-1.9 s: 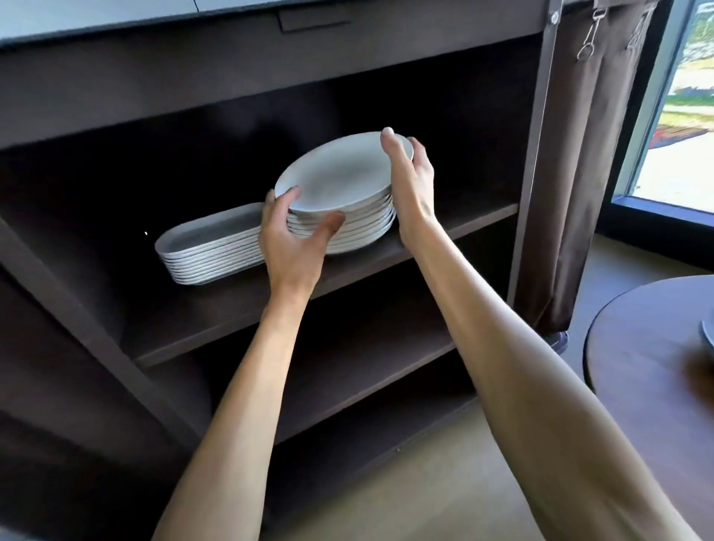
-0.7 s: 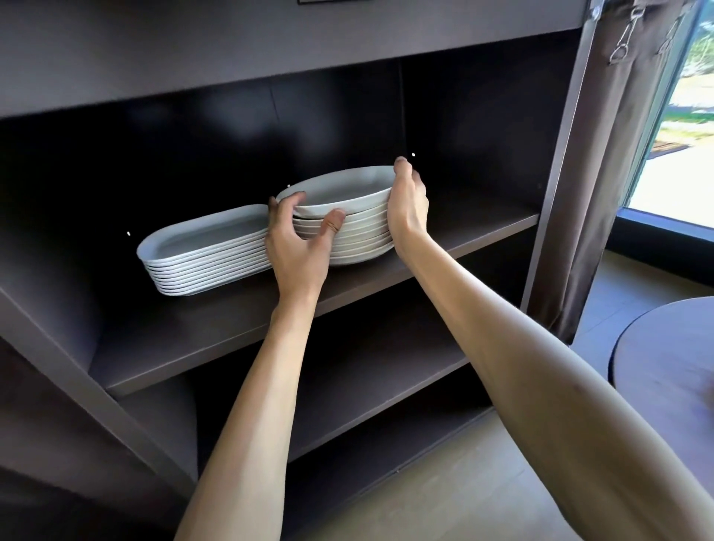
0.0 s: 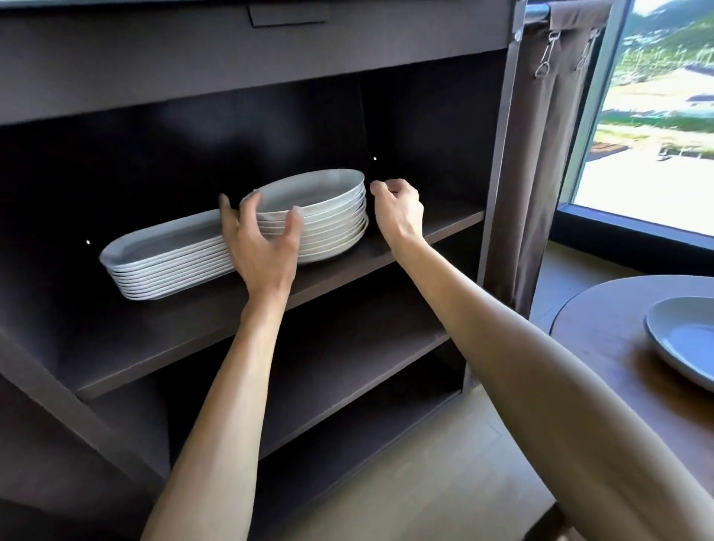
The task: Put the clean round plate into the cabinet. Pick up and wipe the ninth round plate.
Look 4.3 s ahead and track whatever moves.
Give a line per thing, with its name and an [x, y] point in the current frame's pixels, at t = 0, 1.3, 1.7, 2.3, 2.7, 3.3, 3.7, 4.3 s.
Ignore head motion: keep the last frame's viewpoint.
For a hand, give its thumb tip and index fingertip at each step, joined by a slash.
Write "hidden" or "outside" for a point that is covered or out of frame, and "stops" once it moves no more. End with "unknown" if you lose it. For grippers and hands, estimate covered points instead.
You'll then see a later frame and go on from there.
white round plate: [692, 337] [692, 337] [692, 337] [687, 325] [675, 334] [679, 417] [656, 442] [644, 403]
left hand: [295, 209]/[270, 197] outside outside/[677, 365] [665, 335]/[644, 329] [671, 321]/[671, 333] [680, 471]/outside [639, 480]/[637, 447] [616, 414]/[636, 407]
right hand: [378, 182]/[377, 190] outside outside outside outside outside outside outside

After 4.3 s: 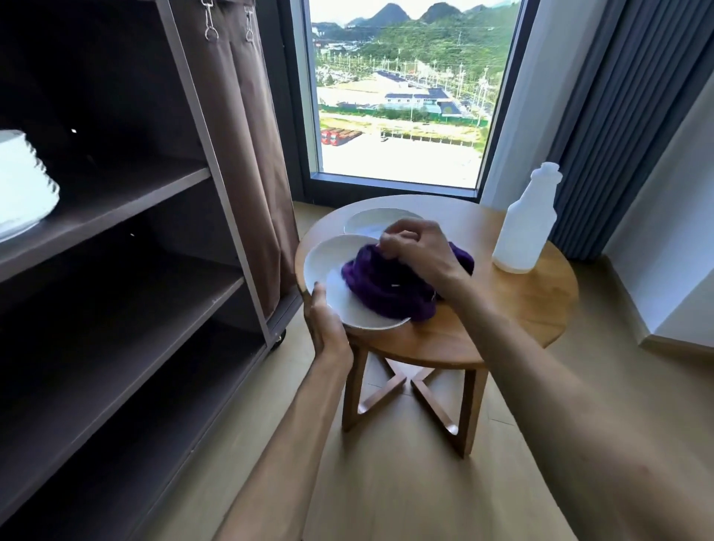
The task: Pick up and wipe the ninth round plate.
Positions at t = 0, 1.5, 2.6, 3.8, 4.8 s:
white round plate: [357, 282] [340, 275] [337, 274] [351, 282] [347, 284]
purple cloth: [396, 281] [357, 301] [373, 311] [395, 310] [378, 316]
left hand: [317, 283]/[332, 276] [293, 267]/[317, 260] [295, 257]/[305, 249] [307, 261]/[326, 260] [311, 275]/[325, 274]
right hand: [386, 240]/[384, 245] [345, 308]/[352, 304] [363, 314]/[368, 300] [385, 307]/[387, 295] [365, 320]/[365, 320]

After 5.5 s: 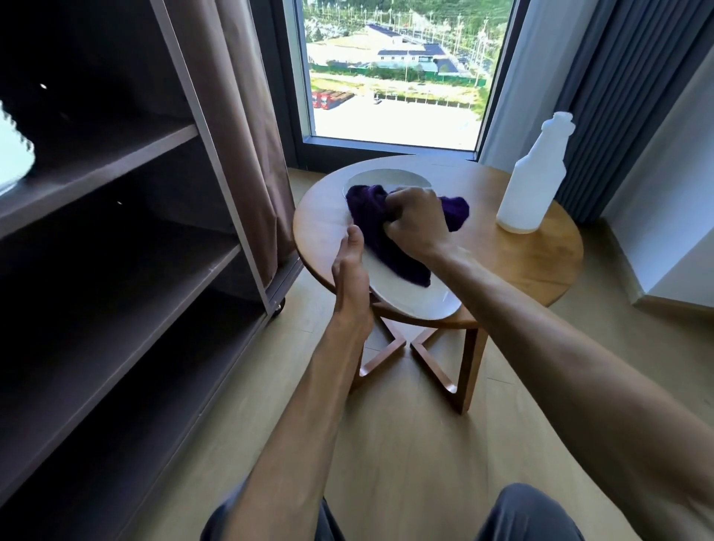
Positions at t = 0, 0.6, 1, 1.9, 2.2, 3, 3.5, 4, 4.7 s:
white round plate: [407, 268] [350, 240] [315, 235] [369, 219] [383, 209] [376, 196] [384, 213] [399, 204] [391, 207]
purple cloth: [393, 229] [387, 263] [441, 244] [412, 249] [426, 235] [411, 227] [428, 223] [432, 232] [428, 238]
left hand: [366, 221]/[368, 228] [324, 235]/[326, 224] [283, 238]/[281, 225] [346, 244]/[341, 226] [349, 219]/[338, 197] [366, 242]/[331, 215] [351, 195]/[335, 155] [358, 230]/[369, 190] [352, 222]/[339, 189]
right hand: [394, 226]/[391, 231] [375, 267]/[368, 268] [493, 174]/[493, 170] [398, 243]/[410, 236] [419, 221]/[425, 229] [396, 221]/[400, 224] [417, 211]/[423, 209] [424, 222]/[429, 220] [419, 224]/[424, 225]

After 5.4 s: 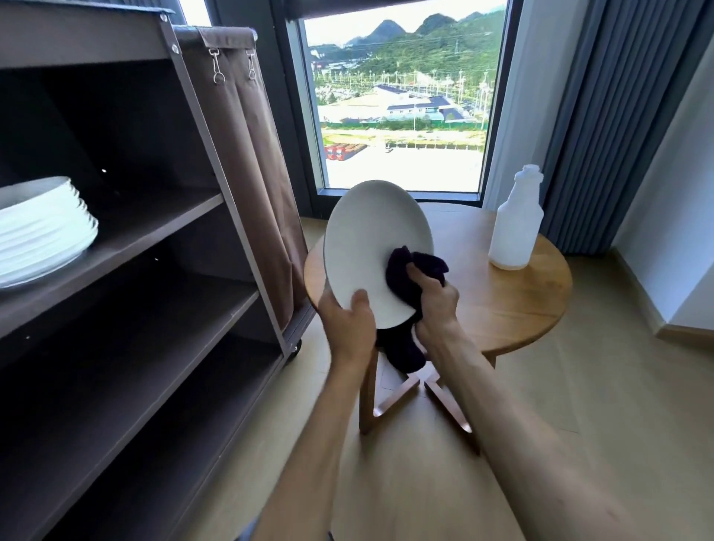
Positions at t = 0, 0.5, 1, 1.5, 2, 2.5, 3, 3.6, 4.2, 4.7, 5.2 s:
white round plate: [378, 253] [376, 254] [379, 300] [367, 264] [377, 292] [387, 298] [354, 264] [404, 285] [389, 244] [412, 267] [401, 277]
purple cloth: [412, 281] [423, 257] [419, 262] [410, 272] [384, 241] [387, 241] [391, 273] [473, 243] [456, 280] [460, 261] [464, 274]
left hand: [362, 292]/[344, 270] [361, 271]/[338, 239] [334, 319]/[356, 290] [369, 320]/[342, 276] [345, 298]/[358, 279] [343, 232]/[349, 239] [328, 253]/[325, 237] [360, 289]/[359, 288] [359, 270]/[350, 261] [384, 303]/[395, 291] [348, 246]/[373, 261]
right hand: [402, 270]/[405, 269] [412, 244]/[417, 249] [398, 256]/[403, 256] [396, 261]/[401, 265] [366, 236]/[381, 230] [349, 243]/[384, 222] [363, 290]/[368, 288] [457, 242]/[444, 251] [445, 272]/[443, 264] [454, 222]/[439, 228] [455, 230]/[452, 246]

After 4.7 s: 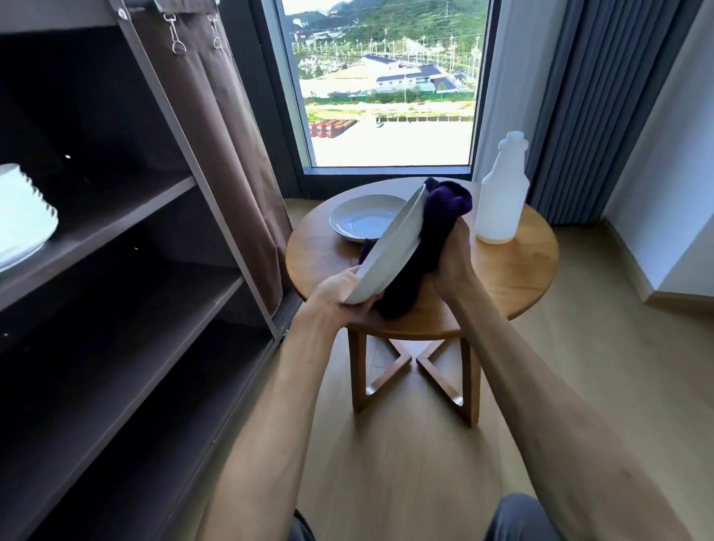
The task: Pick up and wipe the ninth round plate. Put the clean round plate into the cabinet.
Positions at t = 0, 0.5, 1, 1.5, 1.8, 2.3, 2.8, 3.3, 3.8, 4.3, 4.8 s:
white round plate: [390, 245] [381, 257] [374, 255] [378, 227] [375, 248] [375, 237] [359, 232] [344, 224] [338, 214] [290, 206] [31, 181]
purple cloth: [428, 238] [435, 250] [426, 249] [424, 269] [423, 276] [391, 256] [386, 248] [403, 271] [426, 261] stops
left hand: [365, 284]/[375, 271] [323, 226]/[351, 240] [364, 245]/[358, 231] [345, 222]/[361, 211] [352, 218]/[357, 219] [337, 198]/[393, 212] [342, 212]/[370, 205] [318, 216]/[324, 207] [337, 208]/[320, 193] [322, 240]/[292, 207] [111, 238]/outside
right hand: [431, 195]/[417, 203] [435, 204]/[431, 222] [423, 190]/[412, 211] [427, 212]/[418, 225] [430, 222]/[422, 235] [360, 213]/[364, 218] [356, 189]/[344, 197] [433, 219]/[419, 232] [396, 186]/[398, 195] [323, 192]/[324, 181] [149, 142]/[156, 158]

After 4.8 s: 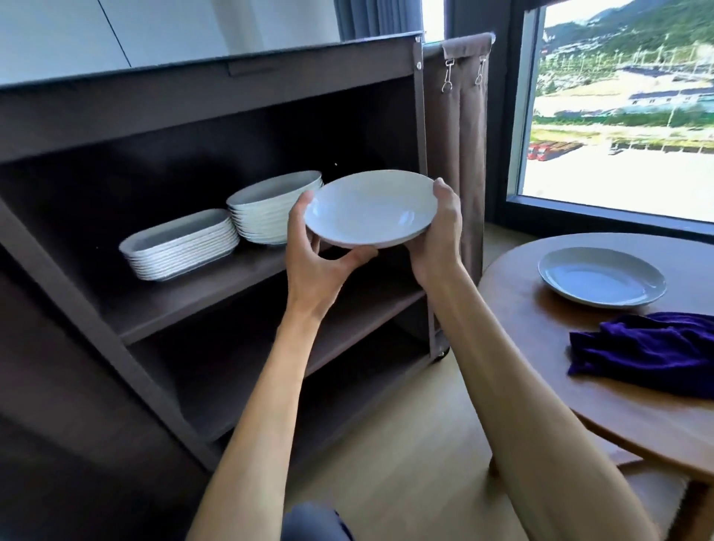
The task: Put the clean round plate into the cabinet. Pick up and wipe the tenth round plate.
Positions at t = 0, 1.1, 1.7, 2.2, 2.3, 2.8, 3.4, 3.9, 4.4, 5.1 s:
white round plate: [371, 209] [274, 180] [272, 183] [288, 185] stops
white round plate: [601, 277] [601, 277] [601, 277] [601, 277] [601, 277] [601, 277] [580, 280] [542, 297] [542, 326] [532, 323]
purple cloth: [647, 351] [647, 351] [647, 351] [647, 351] [647, 351] [669, 358] [663, 331] [551, 297] [529, 307] [534, 305]
left hand: [378, 246]/[316, 194] [277, 189]/[239, 171] [275, 198]/[252, 186] [328, 186]/[331, 185] [382, 196]/[387, 194] [560, 270]/[544, 279] [549, 266]/[555, 268] [508, 281]/[518, 276] [498, 308]/[500, 288] [489, 306]/[493, 291]
right hand: [427, 178]/[418, 187] [295, 158]/[318, 161] [300, 167]/[321, 167] [400, 188]/[398, 185] [451, 196]/[446, 195] [681, 321]/[712, 330] outside [559, 251]/[567, 257] [526, 283]/[538, 272] [547, 281]/[555, 276]

